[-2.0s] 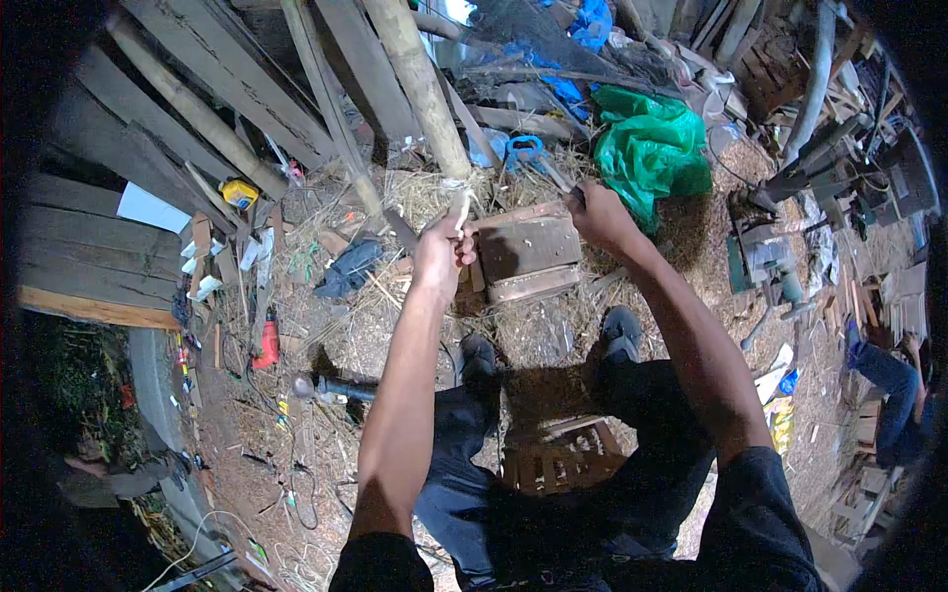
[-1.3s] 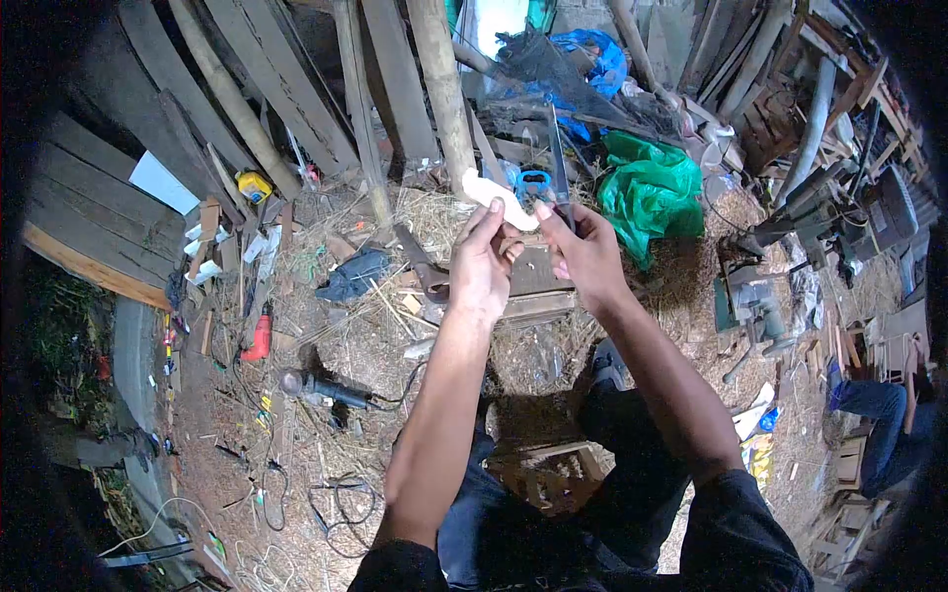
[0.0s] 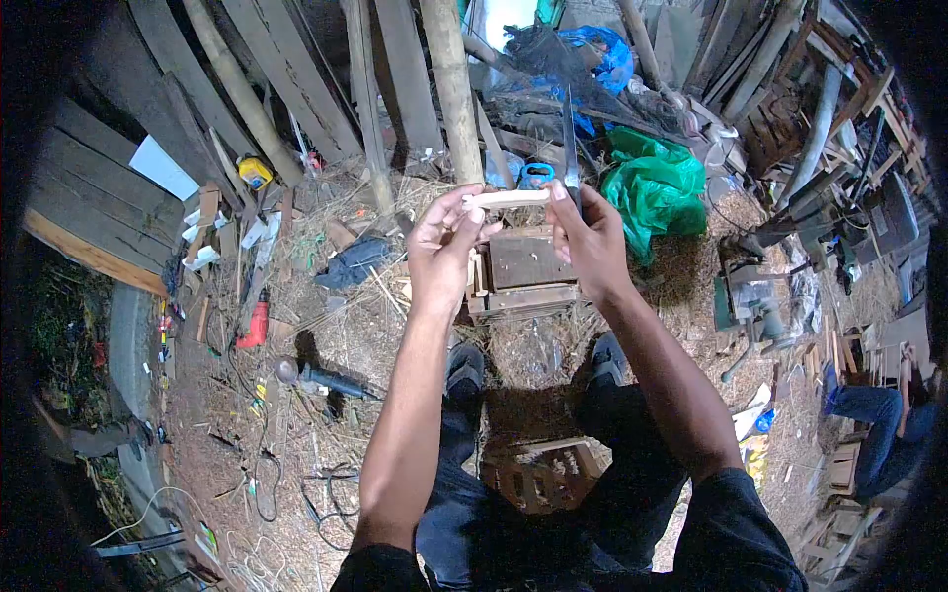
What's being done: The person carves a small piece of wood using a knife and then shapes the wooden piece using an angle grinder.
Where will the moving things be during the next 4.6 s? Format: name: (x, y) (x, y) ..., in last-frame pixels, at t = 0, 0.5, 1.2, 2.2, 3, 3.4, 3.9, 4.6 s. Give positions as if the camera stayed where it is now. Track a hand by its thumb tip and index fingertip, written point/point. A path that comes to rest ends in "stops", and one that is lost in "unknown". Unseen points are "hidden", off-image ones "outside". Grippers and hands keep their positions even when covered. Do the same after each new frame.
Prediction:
small pale carved wood piece: (507, 198) (506, 198) (517, 222) (502, 225) (504, 278) stops
knife with dark handle: (572, 160) (573, 156) (561, 171) (559, 197) (551, 274) (523, 281) stops
left hand: (478, 209)/(474, 184) (460, 218)/(466, 179) (507, 229)/(512, 211) (507, 227)/(504, 215) (499, 279)/(497, 296) (502, 274)/(492, 291) (499, 283)/(492, 286) (499, 287)/(494, 289)
right hand: (560, 191)/(551, 204) (554, 197)/(547, 183) (571, 207)/(558, 199) (540, 226)/(539, 233) (548, 285)/(556, 282) (536, 295)/(538, 285) (528, 297)/(531, 287) (525, 295)/(528, 287)

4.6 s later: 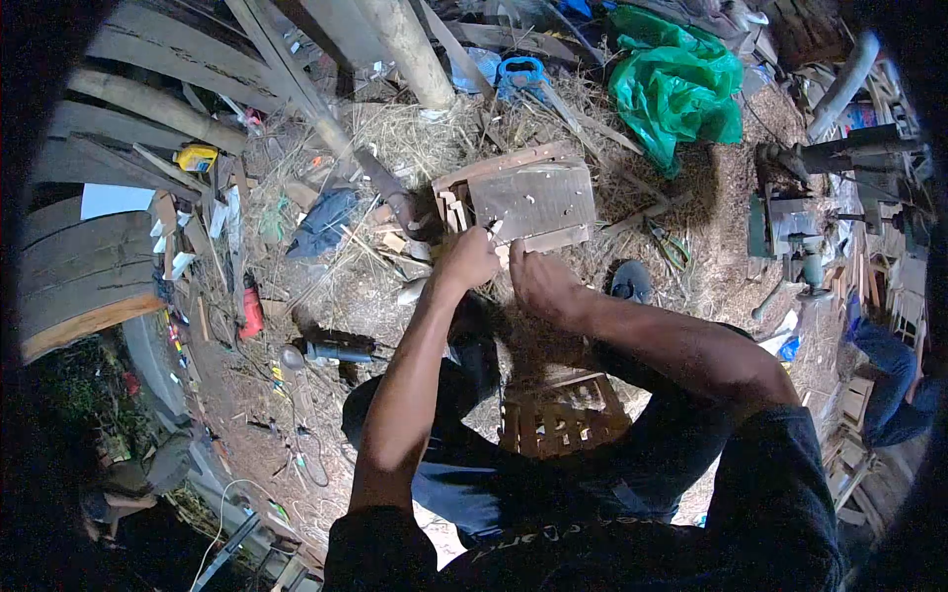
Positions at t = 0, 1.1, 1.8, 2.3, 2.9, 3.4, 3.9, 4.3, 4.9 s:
small pale carved wood piece: (492, 232) (485, 233) (486, 230) (487, 229) (485, 231) (481, 173) (454, 308) (470, 404) (464, 427)
knife with dark handle: (510, 244) (504, 241) (504, 242) (510, 242) (501, 243) (588, 131) (641, 222) (529, 332) (485, 338)
left hand: (489, 257)/(483, 257) (483, 253)/(478, 254) (482, 240)/(481, 242) (484, 240)/(482, 242) (486, 240)/(482, 246) (469, 185)/(485, 202) (476, 378)/(465, 308) (446, 430)/(477, 377) (439, 473)/(446, 365)
right hand: (523, 268)/(527, 254) (516, 257)/(522, 248) (517, 260)/(520, 243) (525, 265)/(533, 245) (515, 256)/(518, 232) (579, 159)/(583, 137) (632, 250)/(660, 257) (551, 341)/(593, 320) (514, 323)/(540, 298)

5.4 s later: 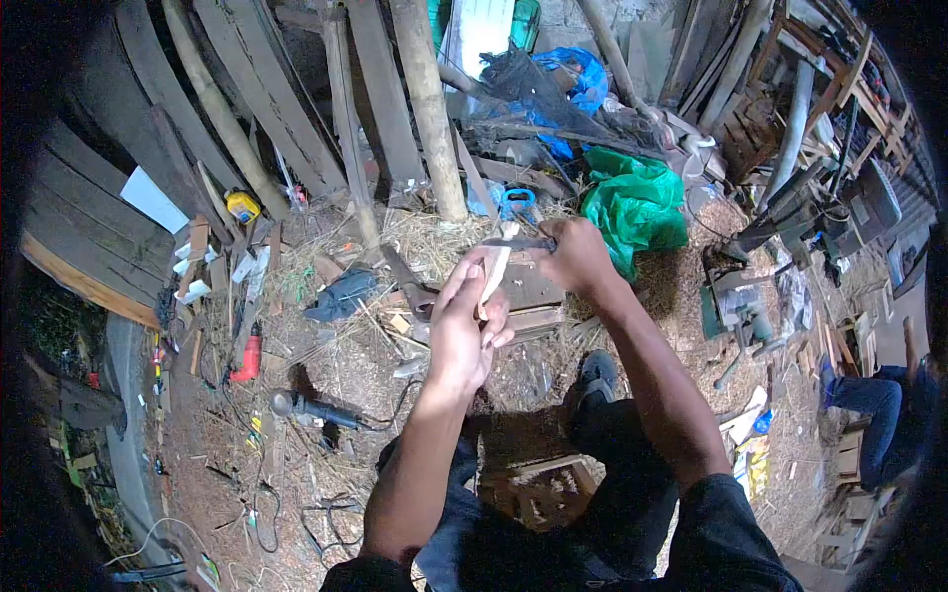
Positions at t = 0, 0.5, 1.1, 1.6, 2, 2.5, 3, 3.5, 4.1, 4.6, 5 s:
small pale carved wood piece: (498, 263) (456, 253) (471, 256) (472, 264) (491, 270) (496, 278) (491, 257) (493, 243) (476, 238) (466, 251) (489, 251)
knife with dark handle: (526, 244) (555, 207) (506, 276) (507, 286) (503, 283) (512, 297) (505, 283) (497, 267) (525, 234) (501, 257) (495, 268)
left hand: (475, 269)/(496, 255) (449, 258)/(460, 254) (497, 279)/(470, 227) (491, 286)/(468, 231) (513, 291)/(492, 244) (521, 302)/(501, 249) (516, 283)/(490, 217) (525, 262)/(495, 216) (507, 251)/(475, 211) (475, 269)/(474, 227) (512, 274)/(497, 234)
right hand: (532, 253)/(548, 244) (543, 237)/(558, 244) (533, 297)/(530, 280) (540, 299)/(547, 284) (537, 303)/(552, 287) (527, 306)/(547, 289) (514, 293)/(520, 269) (525, 263)/(530, 250) (534, 250)/(540, 243) (530, 265)/(535, 258) (527, 278)/(529, 264)

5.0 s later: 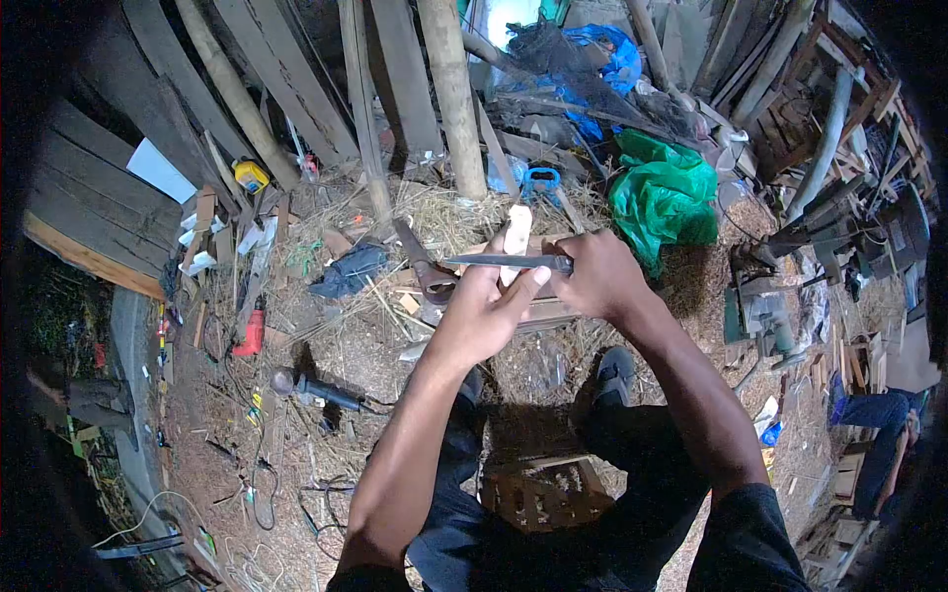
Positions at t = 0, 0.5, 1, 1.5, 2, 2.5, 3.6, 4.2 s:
small pale carved wood piece: (515, 243) (535, 231) (512, 230) (511, 245) (498, 258) (504, 257) (515, 241) (506, 244)
knife with dark handle: (520, 260) (536, 238) (550, 226) (541, 255) (536, 271) (546, 256) (542, 245) (538, 244)
left hand: (541, 272)/(525, 222) (557, 245)/(560, 242) (511, 238)/(530, 224) (527, 272)/(504, 211) (525, 287)/(492, 217) (535, 265)/(499, 217) (543, 250)/(512, 203) (536, 248)/(518, 214)
right hand: (556, 275)/(558, 257) (569, 247)/(578, 235) (583, 247)/(592, 242) (566, 271)/(582, 263) (565, 285)/(576, 271) (580, 263)/(581, 248) (587, 267)/(593, 256) (587, 262)/(583, 244)

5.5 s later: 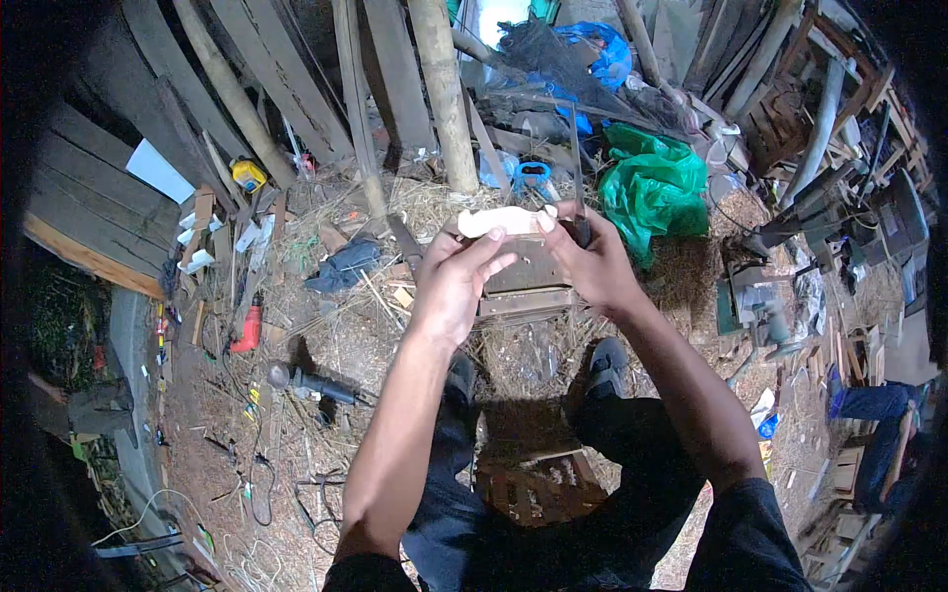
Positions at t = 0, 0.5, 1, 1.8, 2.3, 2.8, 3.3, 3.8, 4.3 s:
small pale carved wood piece: (505, 222) (489, 240) (463, 222) (464, 248) (482, 214) (503, 245) (517, 230) (530, 217) (531, 235)
knife with dark handle: (578, 182) (566, 200) (508, 239) (479, 275) (586, 176) (578, 188) (509, 232) (522, 231) (545, 207)
left hand: (489, 223)/(498, 218) (476, 231)/(495, 236) (448, 216)/(456, 185) (453, 220)/(469, 189) (474, 221)/(461, 217) (491, 243)/(526, 243) (497, 235)/(523, 222) (526, 237)/(543, 237) (522, 246)/(539, 230)
right hand: (546, 230)/(543, 227) (548, 235)/(560, 227) (531, 250)/(549, 248) (512, 281)/(512, 261) (549, 204)/(533, 213) (540, 216)/(541, 226) (522, 258)/(543, 253) (532, 239)/(557, 234) (564, 225)/(576, 223)

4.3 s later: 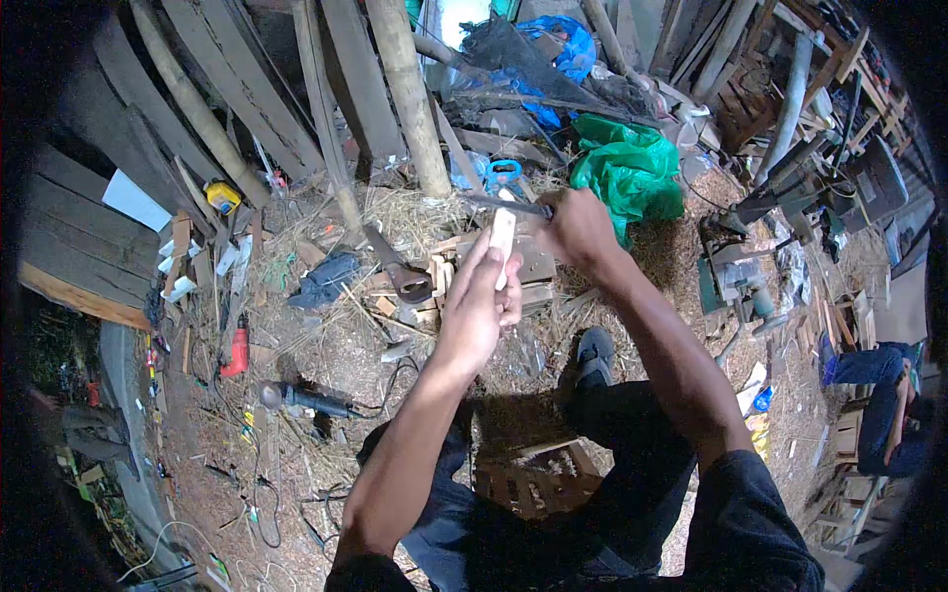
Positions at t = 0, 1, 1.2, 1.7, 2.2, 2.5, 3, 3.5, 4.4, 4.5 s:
small pale carved wood piece: (502, 235) (495, 235) (480, 221) (486, 227) (486, 233) (483, 229) (487, 233) (474, 227) (486, 246) (478, 235)
knife with dark handle: (515, 206) (505, 213) (471, 235) (493, 215) (497, 211) (486, 226) (491, 225) (475, 233) (498, 218) (494, 212)
left hand: (493, 247)/(510, 229) (485, 248)/(503, 232) (478, 242)/(493, 249) (481, 247)/(484, 219) (484, 258)/(478, 222) (479, 260)/(484, 229) (480, 252)/(483, 229) (467, 237)/(490, 240) (479, 259)/(492, 233) (474, 249)/(486, 232)
right hand: (536, 221)/(547, 218) (528, 221)/(540, 217) (504, 241)/(517, 239) (519, 233)/(531, 228) (521, 225)/(538, 223) (509, 234)/(526, 229) (518, 237)/(536, 231) (510, 249)/(518, 248) (530, 235)/(547, 231) (523, 237)/(540, 232)

